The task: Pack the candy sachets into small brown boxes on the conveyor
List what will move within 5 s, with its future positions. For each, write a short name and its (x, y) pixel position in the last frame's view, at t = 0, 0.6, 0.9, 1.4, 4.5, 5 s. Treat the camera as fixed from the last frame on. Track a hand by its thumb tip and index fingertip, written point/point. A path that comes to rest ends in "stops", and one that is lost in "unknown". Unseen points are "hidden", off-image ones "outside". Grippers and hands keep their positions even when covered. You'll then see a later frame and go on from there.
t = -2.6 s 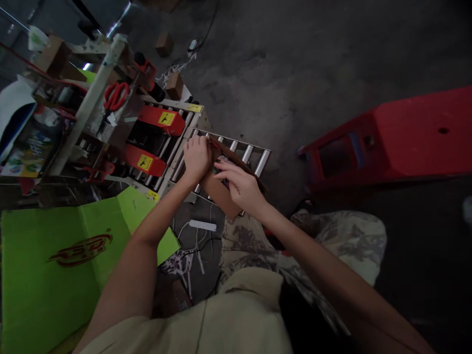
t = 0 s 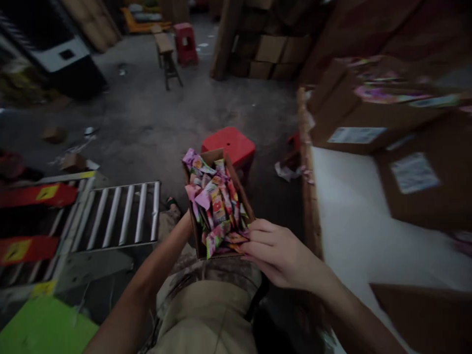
small brown box of candy sachets: (218, 206) (102, 220) (110, 213) (126, 214) hidden hidden
small brown box of candy sachets: (426, 320) hidden hidden hidden (471, 313) (223, 203)
right hand: (248, 252)/(246, 258) (134, 230)/(124, 221) (92, 235)/(82, 215) (110, 228)/(105, 224) outside (241, 260)/(233, 266)

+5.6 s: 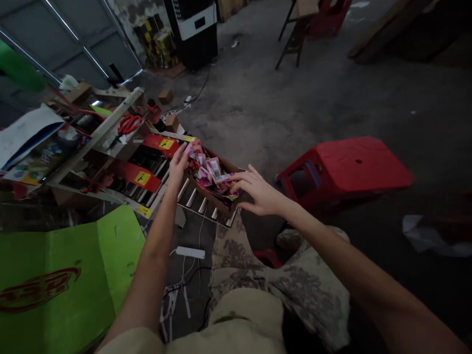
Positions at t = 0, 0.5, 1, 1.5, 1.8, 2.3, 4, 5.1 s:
small brown box of candy sachets: (213, 180) (216, 179) (226, 186) (228, 183) (227, 183) (224, 189) hidden hidden
left hand: (185, 153)/(184, 147) (191, 162)/(190, 153) (208, 171)/(210, 175) (213, 177)/(215, 179) (217, 174)/(215, 177) (217, 169)/(212, 169) (311, 216)/(312, 186) unknown
right hand: (237, 201)/(232, 194) (207, 187)/(200, 169) (211, 189)/(207, 182) (225, 196)/(223, 194) (217, 190)/(217, 189) (230, 179)/(228, 172) unknown

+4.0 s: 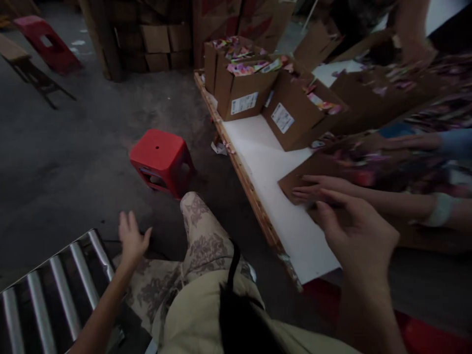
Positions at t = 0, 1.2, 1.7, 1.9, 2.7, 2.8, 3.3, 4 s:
small brown box of candy sachets: (324, 181) (343, 171) (63, 287) outside (25, 343) (25, 340) (16, 348) (21, 338)
right hand: (322, 202)/(320, 191) (355, 212)/(358, 219) (146, 275)/(145, 276) (52, 305)/(60, 307) (58, 345)/outside outside outside (18, 346)/(26, 338)

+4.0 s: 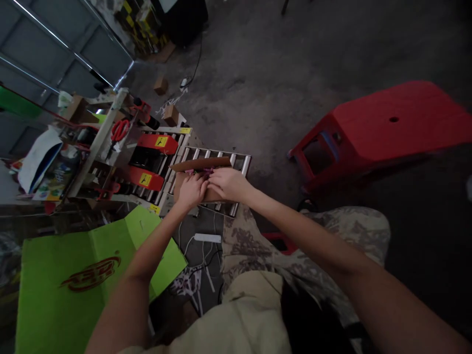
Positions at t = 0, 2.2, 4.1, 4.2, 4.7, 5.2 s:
small brown box of candy sachets: hidden hidden (190, 180) (192, 176) (199, 176) (199, 171)
left hand: (207, 182)/(208, 180) (285, 198)/(272, 169) unknown
right hand: (208, 185)/(208, 183) outside (224, 178)/(216, 178) (219, 181)/(206, 168) (207, 197)/(192, 190) (200, 181)/(192, 182)

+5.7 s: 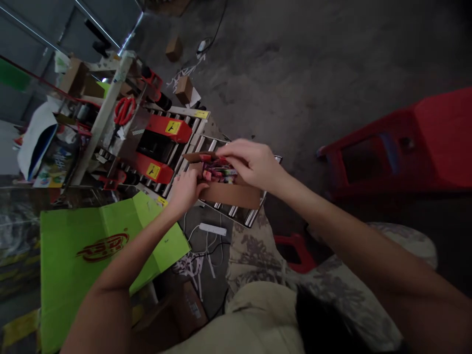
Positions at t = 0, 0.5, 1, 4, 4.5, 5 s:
left hand: (205, 184)/(202, 177) (222, 178)/(227, 166) (209, 176)/(201, 166) unknown
right hand: (227, 162)/(214, 159) (229, 162)/(226, 156) (226, 199)/(220, 176) unknown

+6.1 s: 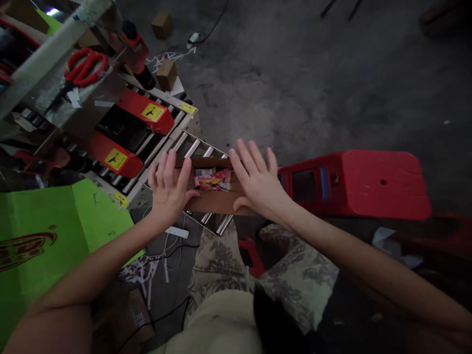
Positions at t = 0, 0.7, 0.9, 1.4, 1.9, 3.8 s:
small brown box of candy sachets: (214, 185) (214, 194) (212, 194) hidden hidden hidden
left hand: (197, 189)/(187, 166) (208, 208)/(215, 196) (254, 230)/(244, 187) unknown
right hand: (225, 202)/(227, 160) (233, 202)/(229, 194) (242, 203)/(232, 192) (278, 258)/(275, 247) outside (266, 203)/(248, 205)

